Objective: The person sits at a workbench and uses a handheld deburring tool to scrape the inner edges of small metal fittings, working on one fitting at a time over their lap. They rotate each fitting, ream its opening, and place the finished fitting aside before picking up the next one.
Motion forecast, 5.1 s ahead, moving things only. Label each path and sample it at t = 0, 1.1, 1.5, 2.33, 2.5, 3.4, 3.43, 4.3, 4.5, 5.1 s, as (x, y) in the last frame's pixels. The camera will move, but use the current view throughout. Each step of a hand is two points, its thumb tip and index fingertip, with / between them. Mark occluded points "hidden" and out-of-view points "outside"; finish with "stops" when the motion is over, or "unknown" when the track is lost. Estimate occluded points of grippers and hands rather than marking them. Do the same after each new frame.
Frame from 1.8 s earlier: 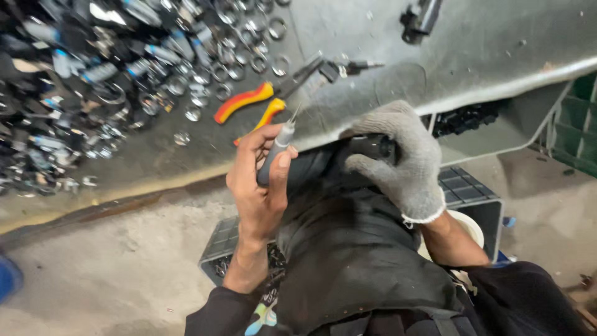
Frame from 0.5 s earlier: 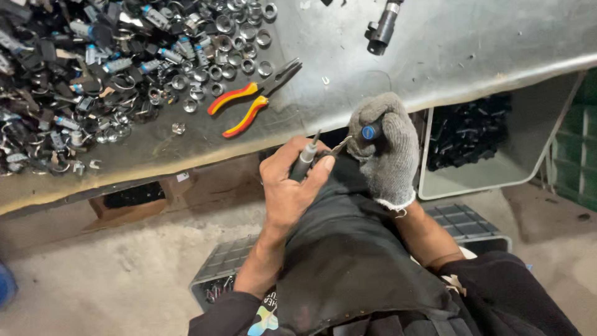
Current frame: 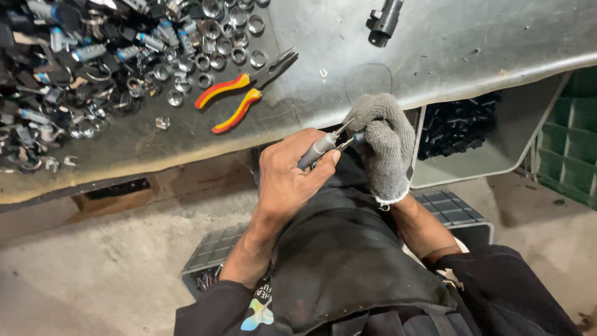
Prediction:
gray pen-shaped deburring tool: (320, 148) (293, 148) (284, 142) (251, 197) (271, 194) (299, 202) (299, 202) (244, 198) (236, 198) (281, 193)
black cylindrical lock fitting: (360, 138) (351, 138) (389, 114) (340, 165) (336, 170) (343, 182) (343, 184) (378, 213) (376, 210) (372, 211)
left hand: (333, 153)/(326, 143) (319, 147)/(320, 148) (272, 127)/(267, 99) (281, 197)/(282, 171) (311, 197)/(289, 173) (336, 191)/(322, 178) (336, 193)/(323, 179) (244, 198)/(303, 176) (223, 201)/(302, 193) (254, 204)/(315, 209)
right hand: (367, 126)/(357, 123) (336, 143)/(337, 127) (379, 141)/(368, 84) (331, 176)/(320, 145) (328, 179)/(315, 153) (339, 192)/(324, 172) (340, 193)/(325, 173) (358, 212)/(350, 203) (358, 210)/(351, 200) (350, 207)/(344, 197)

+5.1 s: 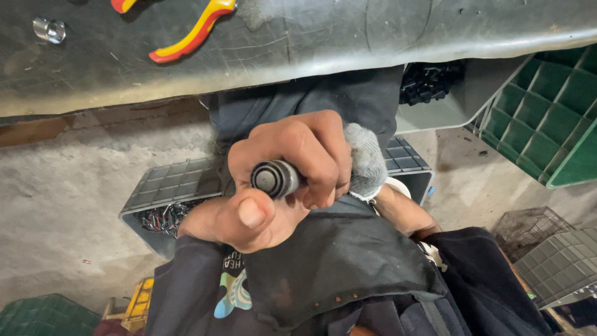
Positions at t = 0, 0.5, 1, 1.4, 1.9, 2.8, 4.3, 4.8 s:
gray pen-shaped deburring tool: (278, 178) (251, 191) (279, 167) (278, 169) (279, 173) (279, 182) (157, 165) (226, 126)
black cylindrical lock fitting: (348, 165) (343, 166) hidden hidden hidden hidden hidden (389, 110)
left hand: (244, 206)/(319, 196) (228, 216)/(295, 198) (257, 180)/(308, 186) (256, 177)/(286, 188) (306, 116)/(299, 154) (251, 188)/(277, 201) (99, 176)/(169, 171) (211, 122)/(238, 143)
right hand: (325, 160)/(319, 148) (321, 166)/(316, 152) (327, 163)/(325, 153) (332, 168)/(327, 155) (327, 165)/(319, 149) (341, 179)/(332, 166) unknown

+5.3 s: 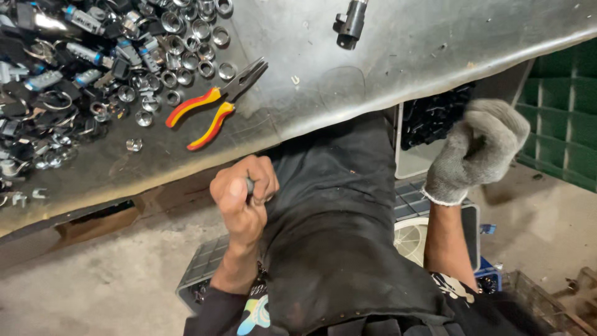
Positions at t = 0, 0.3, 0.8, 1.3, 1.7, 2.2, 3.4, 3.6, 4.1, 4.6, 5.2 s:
gray pen-shaped deburring tool: (249, 187) (262, 185) (283, 183) (300, 171) (298, 176) (205, 171) (280, 186) (282, 186) (285, 190) (292, 193) (313, 207)
black cylindrical lock fitting: (352, 25) (353, 68) (354, 135) (355, 150) (368, 142) (388, 132) (353, 148) (353, 150) (352, 152) (355, 153) (366, 157)
black-headed keys on a ring: hidden hidden (311, 150) (307, 124) (303, 99) (297, 62) stops
left hand: (240, 176)/(260, 195) (264, 200)/(272, 210) (314, 170)/(300, 158) (328, 166)/(308, 149) (330, 174)/(318, 166) (251, 134)/(240, 112) (274, 188)/(282, 166) (274, 190)/(284, 168) (272, 195)/(285, 172) (287, 195)/(295, 177) (321, 220)/(316, 188)
right hand: (458, 112)/(469, 107) (370, 34)/(337, 15) (345, 159)/(346, 116) (356, 149)/(344, 142) (371, 142)/(363, 154) (422, 121)/(382, 116) (345, 149)/(335, 137) (343, 150)/(335, 140) (345, 157)/(332, 145) (345, 146)/(340, 139) (345, 159)/(344, 162)

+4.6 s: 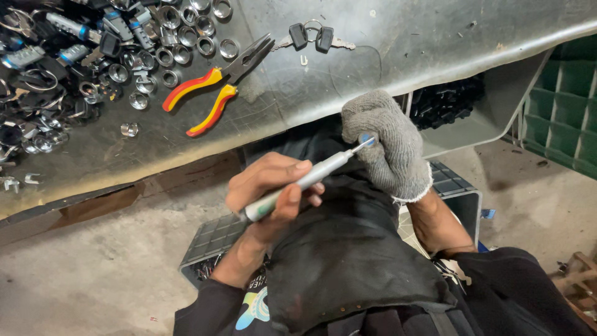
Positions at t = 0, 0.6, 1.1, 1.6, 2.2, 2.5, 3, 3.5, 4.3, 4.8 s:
gray pen-shaped deburring tool: (302, 184) (323, 198) (327, 205) (322, 211) (325, 209) (326, 207) (325, 211) (325, 210) (317, 214) (324, 207)
black cylindrical lock fitting: (368, 140) (381, 144) (367, 160) (355, 174) (358, 171) (355, 170) (358, 176) (358, 171) (342, 170) (343, 172)
left hand: (297, 187)/(306, 167) (331, 212)/(327, 178) (323, 217)/(339, 204) (328, 217)/(330, 209) (333, 215)/(338, 209) (335, 213)/(338, 206) (335, 217)/(333, 206) (334, 213)/(331, 203) (329, 209)/(329, 215) (329, 210)/(331, 219)
right hand: (360, 133)/(354, 126) (361, 149)/(358, 150) (325, 174)/(338, 167) (319, 180)/(332, 173) (325, 181)/(336, 158) (327, 185)/(338, 162) (327, 184)/(333, 160) (327, 176)/(338, 164) (310, 167)/(325, 166) (308, 161)/(328, 168)

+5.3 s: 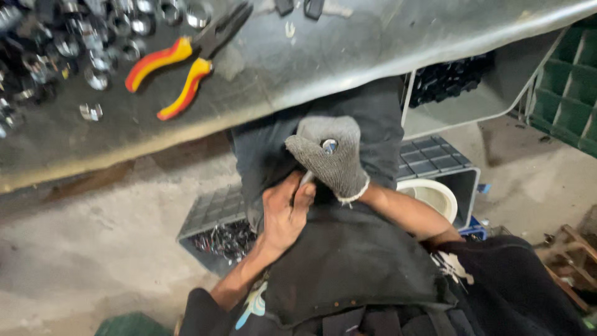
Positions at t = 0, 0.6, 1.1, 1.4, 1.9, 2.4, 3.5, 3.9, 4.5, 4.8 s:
gray pen-shaped deburring tool: (305, 182) (306, 188) (306, 181) (310, 186) (320, 185) (312, 152) (273, 171) (258, 147) (258, 114) (307, 14)
black cylindrical lock fitting: (329, 146) (338, 154) (335, 154) (341, 158) (343, 157) (333, 126) (334, 145) (289, 108) (447, 56) (384, 73)
left hand: (309, 183)/(306, 189) (313, 189)/(310, 178) (313, 181)/(300, 163) (317, 190)/(305, 177) (325, 187)/(318, 191) (318, 154)/(313, 158) (290, 172)/(277, 175) (273, 143)/(261, 157) (263, 114)/(250, 107) (290, 32)/outside
right hand: (289, 142)/(306, 150) (296, 150)/(325, 152) (299, 147)/(320, 148) (307, 158)/(318, 153) (315, 142)/(327, 152) (313, 120)/(321, 126) (324, 150)/(323, 144) (267, 107)/(276, 100) (418, 57)/(418, 26) (373, 91)/(374, 54)

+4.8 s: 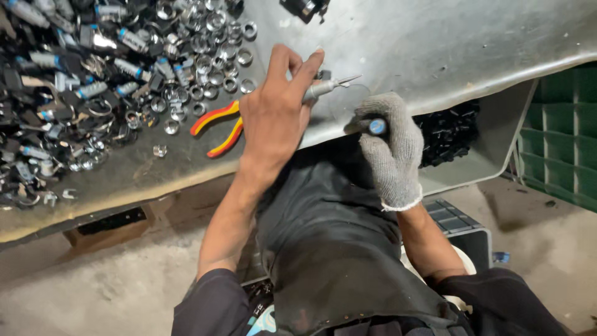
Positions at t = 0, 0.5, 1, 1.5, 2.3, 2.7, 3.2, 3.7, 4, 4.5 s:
gray pen-shaped deburring tool: (319, 90) (308, 138) (321, 155) (311, 165) (280, 149) (266, 149) (288, 159) (253, 197) (264, 213) (283, 208)
black cylindrical lock fitting: (375, 126) (375, 128) (347, 136) (348, 133) (348, 128) (352, 127) (347, 132) (341, 152) (338, 169) (335, 193)
black-headed keys on a ring: (326, 77) (344, 123) hidden hidden hidden hidden hidden hidden hidden hidden
left hand: (307, 101)/(318, 66) (330, 134)/(326, 115) (332, 152)/(325, 137) (315, 163)/(312, 145) (293, 151)/(278, 124) (263, 147)/(261, 136) (287, 171)/(274, 141) (242, 219)/(253, 178) (270, 232)/(275, 191) (306, 201)/(300, 189)
right hand: (368, 139)/(366, 113) (361, 134)/(363, 110) (342, 134)/(342, 115) (323, 154)/(325, 143) (342, 150)/(327, 114) (345, 146)/(330, 106) (337, 143)/(337, 109) (330, 157)/(325, 127) (332, 179)/(320, 151) (333, 197)/(317, 174)

